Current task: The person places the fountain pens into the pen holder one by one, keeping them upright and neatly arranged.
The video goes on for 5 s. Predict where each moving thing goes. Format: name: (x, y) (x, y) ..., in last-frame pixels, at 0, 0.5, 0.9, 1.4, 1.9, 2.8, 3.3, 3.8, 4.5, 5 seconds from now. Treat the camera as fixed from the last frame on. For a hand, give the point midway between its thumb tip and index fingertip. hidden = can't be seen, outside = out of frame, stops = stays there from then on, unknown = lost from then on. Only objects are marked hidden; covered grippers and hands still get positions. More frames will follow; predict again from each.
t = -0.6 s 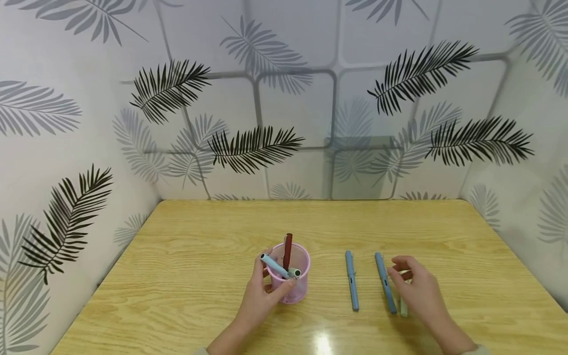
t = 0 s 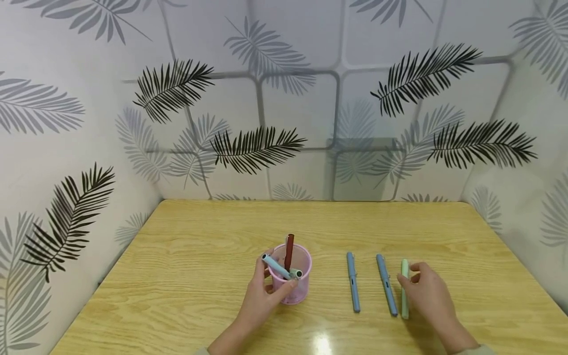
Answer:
light green fountain pen: (405, 289) (405, 288) (407, 289) (405, 284) (407, 273) (394, 258) (384, 251) (371, 247) (350, 245) (332, 241)
right hand: (397, 265) (397, 268) (398, 270) (395, 264) (397, 252) (387, 239) (376, 237) (365, 235) (345, 234) (329, 231)

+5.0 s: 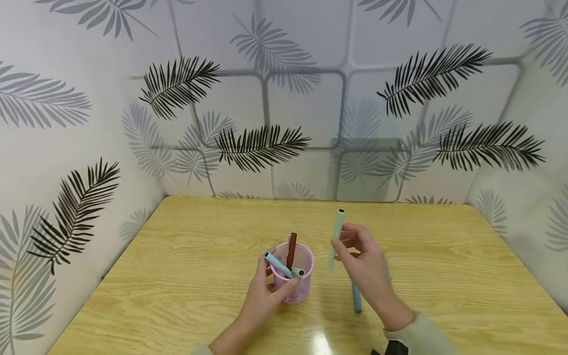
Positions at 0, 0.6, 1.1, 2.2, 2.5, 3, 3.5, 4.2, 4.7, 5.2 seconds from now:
light green fountain pen: (335, 241) (322, 237) (314, 246) (303, 264) stops
right hand: (333, 230) (320, 228) (315, 237) (311, 253) (314, 254) (328, 250) (343, 249) (366, 248) (376, 257) (380, 264)

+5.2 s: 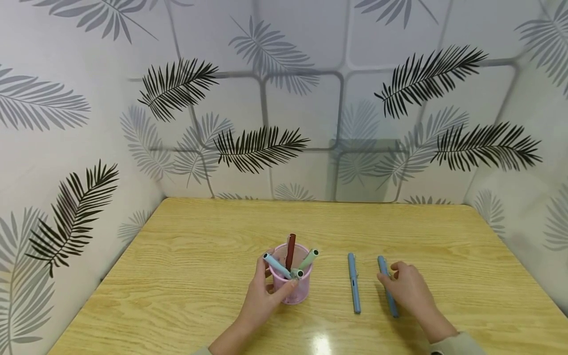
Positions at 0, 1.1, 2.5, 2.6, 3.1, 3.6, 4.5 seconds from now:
blue fountain pen: (388, 287) (389, 287) (367, 261) (362, 260) (347, 247) (335, 233) (314, 236)
right hand: (378, 265) (378, 269) (358, 243) (354, 242) (342, 232) (332, 223) (315, 225)

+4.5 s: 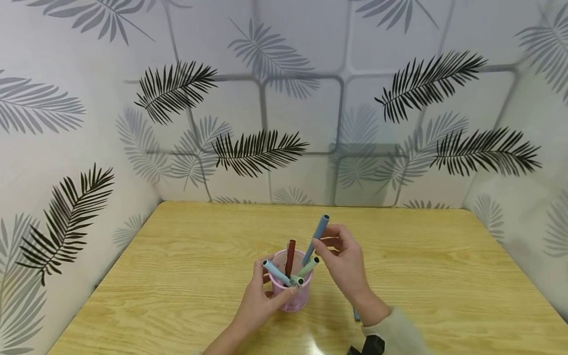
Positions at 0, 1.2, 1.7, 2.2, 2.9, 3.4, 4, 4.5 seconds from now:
blue fountain pen: (314, 242) (290, 269) stops
right hand: (315, 231) (319, 244) (329, 244) (342, 249) (348, 258) (348, 263) stops

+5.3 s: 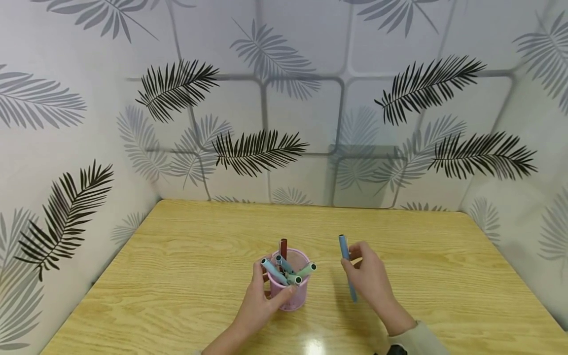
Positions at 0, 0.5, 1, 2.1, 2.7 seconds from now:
blue fountain pen: (348, 268) (343, 256) (333, 244) (313, 249) (297, 264)
right hand: (341, 249) (339, 242) (333, 234) (315, 236) (311, 247)

